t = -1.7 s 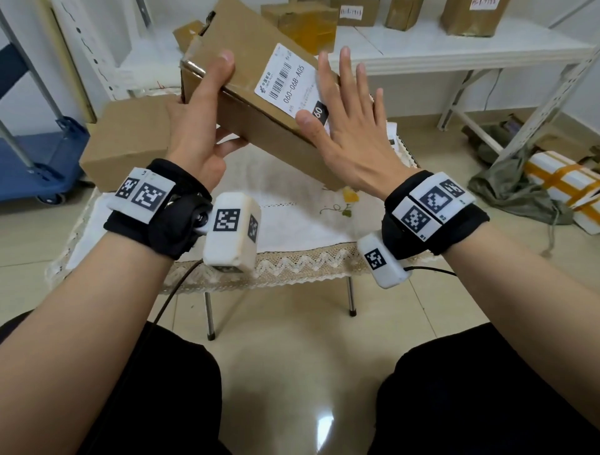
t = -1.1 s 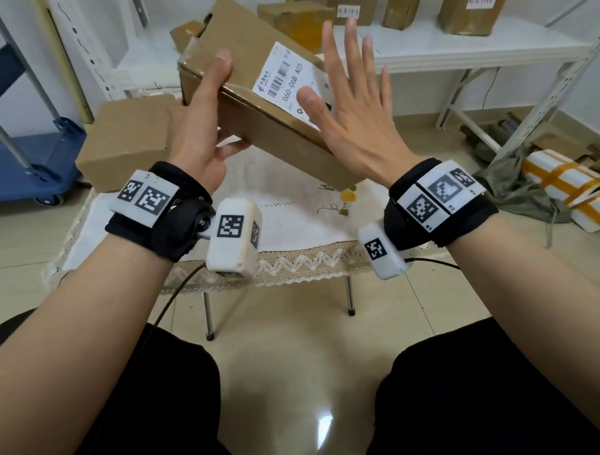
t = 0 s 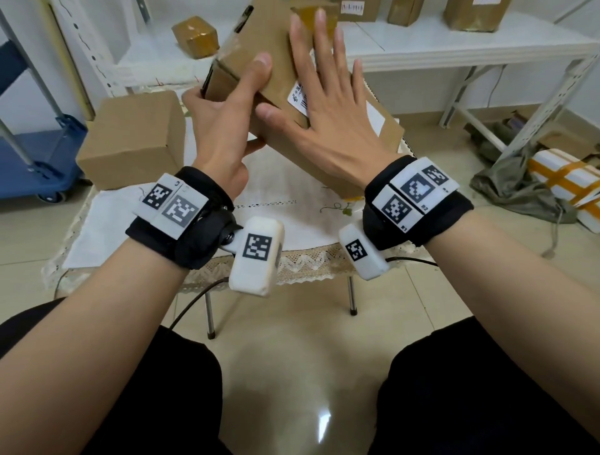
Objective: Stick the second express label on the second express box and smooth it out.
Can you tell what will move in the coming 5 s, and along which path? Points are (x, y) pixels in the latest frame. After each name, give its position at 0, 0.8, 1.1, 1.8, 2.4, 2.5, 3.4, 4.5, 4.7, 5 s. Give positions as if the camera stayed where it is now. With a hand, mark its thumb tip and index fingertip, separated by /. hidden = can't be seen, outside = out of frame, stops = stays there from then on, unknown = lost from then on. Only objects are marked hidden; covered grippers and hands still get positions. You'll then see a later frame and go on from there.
long cardboard box with shipping label: (300, 99) (298, 87) (278, 82) (257, 73) (280, 72) (286, 75) (283, 98) (290, 108) (292, 107) (288, 113)
left hand: (267, 60)/(228, 86) (260, 59)/(234, 82) (232, 52)/(212, 85) (198, 44)/(187, 80) (218, 65)/(218, 94) (222, 69)/(215, 96) (286, 97)/(224, 60) (287, 101)/(225, 63) (319, 114)/(255, 52) (299, 104)/(240, 53)
right hand: (261, 105)/(302, 28) (245, 103)/(290, 23) (251, 114)/(283, 41) (286, 110)/(317, 45) (349, 63)/(351, 77) (353, 67)/(352, 80) (335, 95)/(372, 82) (346, 91)/(370, 88) (355, 79)/(369, 80) (347, 86)/(366, 83)

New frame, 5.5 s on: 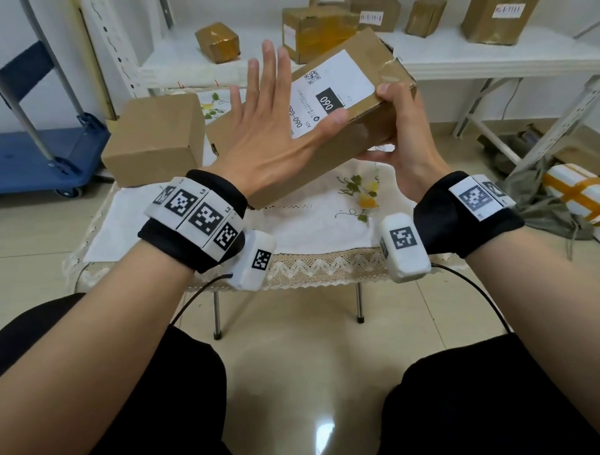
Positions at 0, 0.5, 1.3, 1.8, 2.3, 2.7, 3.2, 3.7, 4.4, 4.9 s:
long cardboard box with shipping label: (311, 115) (313, 126) (337, 134) (313, 151) (313, 154) (325, 143) (328, 160) (330, 165) (337, 179) (333, 188)
left hand: (340, 117)/(282, 54) (317, 106)/(263, 60) (319, 141)/(295, 118) (342, 135)/(291, 47) (313, 96)/(258, 32) (309, 108)/(309, 120) (326, 108)/(317, 122) (327, 116)/(324, 128) (340, 135)/(329, 132) (339, 143)/(327, 140)
right hand: (379, 87)/(384, 89) (371, 91)/(385, 85) (378, 71)/(353, 95) (327, 100)/(328, 103) (328, 106)/(328, 104) (346, 90)/(357, 75) (309, 125)/(317, 52) (311, 114)/(326, 44) (338, 85)/(365, 27) (326, 94)/(333, 37)

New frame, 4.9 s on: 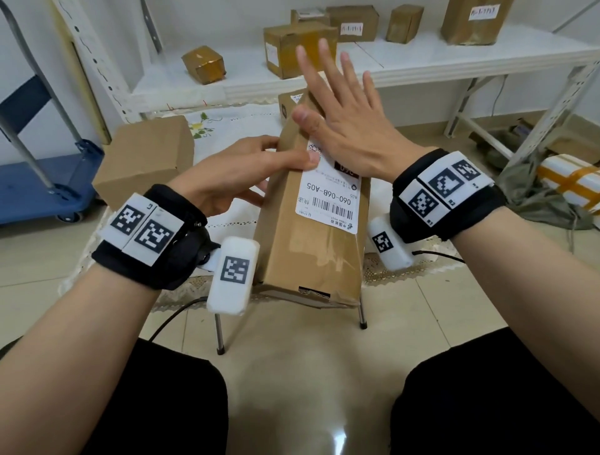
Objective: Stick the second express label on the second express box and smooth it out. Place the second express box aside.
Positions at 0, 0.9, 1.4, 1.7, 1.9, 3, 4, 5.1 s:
long cardboard box with shipping label: (315, 199) (310, 123) (294, 123) (282, 150) (283, 165) (288, 159) (252, 111) (254, 125)
left hand: (315, 156)/(307, 152) (260, 125)/(259, 141) (238, 107)/(227, 118) (218, 86)/(210, 97) (237, 83)/(223, 103) (269, 113)/(220, 73) (243, 111)/(248, 123) (237, 131)/(240, 138)
right hand: (298, 111)/(304, 56) (362, 80)/(372, 92) (353, 107)/(358, 121) (324, 118)/(313, 138) (299, 157)/(291, 173) (293, 140)/(291, 152) (274, 111)/(276, 126) (276, 126)/(272, 136)

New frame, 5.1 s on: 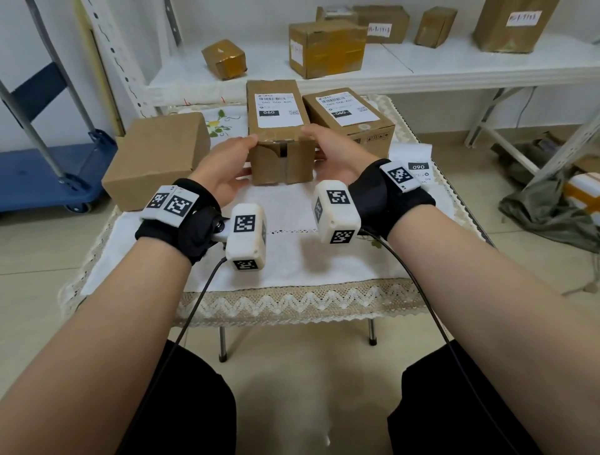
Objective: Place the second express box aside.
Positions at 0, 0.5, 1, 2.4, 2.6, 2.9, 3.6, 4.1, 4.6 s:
plain wide cardboard box: (157, 158) (157, 158) (157, 158) (159, 153) (189, 180) (197, 205) (189, 221) (277, 232) (283, 211)
left hand: (258, 134)/(260, 140) (214, 111)/(213, 123) (146, 125)/(136, 131) (128, 130)/(126, 136) (152, 143)/(159, 149) (159, 154)/(163, 161) (155, 168)/(157, 172) (248, 199)/(256, 201) (249, 191)/(260, 182)
right hand: (301, 131)/(295, 140) (291, 106)/(291, 114) (217, 131)/(221, 146) (223, 147)/(229, 147) (240, 173)/(252, 176) (252, 192)/(253, 208) (254, 189)/(263, 222) (318, 193)/(327, 225) (323, 180)/(322, 197)

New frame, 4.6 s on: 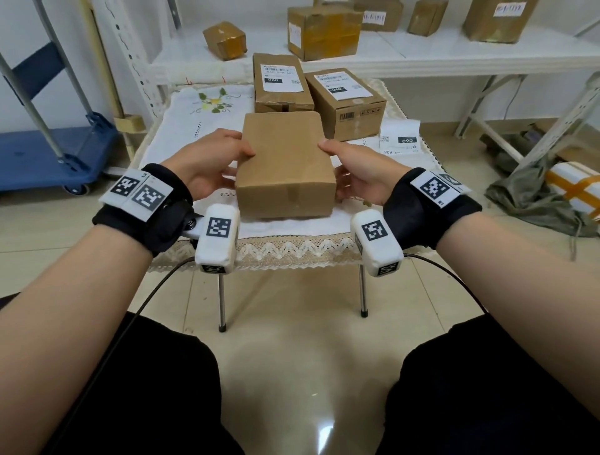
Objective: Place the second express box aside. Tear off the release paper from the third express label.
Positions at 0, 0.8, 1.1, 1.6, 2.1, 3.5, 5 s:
plain wide cardboard box: (285, 164) (285, 151) stops
express label on white release paper strip: (403, 146) (403, 146) (403, 146) (411, 180) (411, 183) (417, 171) (412, 190)
left hand: (253, 152)/(263, 144) (353, 116)/(352, 110) (391, 152)/(389, 152) (397, 170)/(396, 155) (394, 158)/(396, 149) (393, 143)/(387, 135) (384, 137)/(390, 124)
right hand: (320, 144)/(319, 161) (406, 130)/(403, 136) (425, 149)/(424, 148) (417, 168)/(406, 155) (404, 159)/(401, 150) (390, 150)/(393, 142) (390, 146)/(399, 138)

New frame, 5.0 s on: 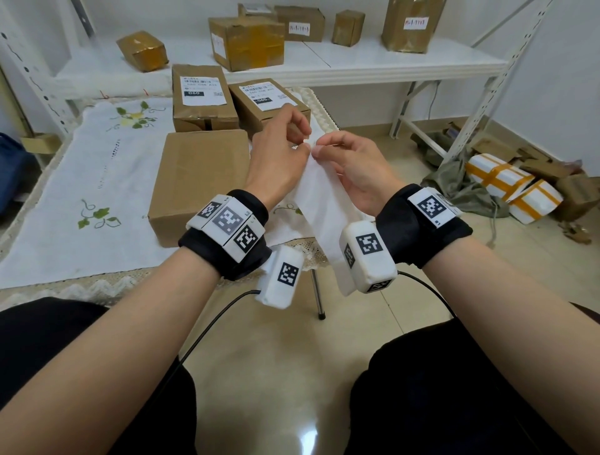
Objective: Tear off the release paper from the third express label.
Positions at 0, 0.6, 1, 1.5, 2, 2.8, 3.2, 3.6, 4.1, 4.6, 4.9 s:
express label on white release paper strip: (326, 199) (326, 196) (317, 189) (320, 193) (323, 197) (328, 187) (324, 180) (328, 179) (331, 175) (334, 192) (337, 189)
left hand: (305, 146)/(308, 134) (313, 144)/(310, 139) (302, 137)/(305, 137) (295, 139)/(314, 141) (313, 163)/(311, 143) (311, 151)/(299, 148) (305, 136)/(299, 134) (308, 128)/(306, 143) (306, 142)/(301, 137) (309, 142)/(309, 137) (309, 134)/(309, 132)
right hand: (312, 154)/(319, 147) (312, 158)/(313, 154) (313, 146)/(318, 144) (316, 155)/(328, 141) (315, 157)/(323, 142) (313, 142)/(321, 148) (314, 143)/(312, 148) (307, 158)/(303, 155) (312, 149)/(307, 146) (308, 157)/(309, 154) (309, 155)/(307, 148)

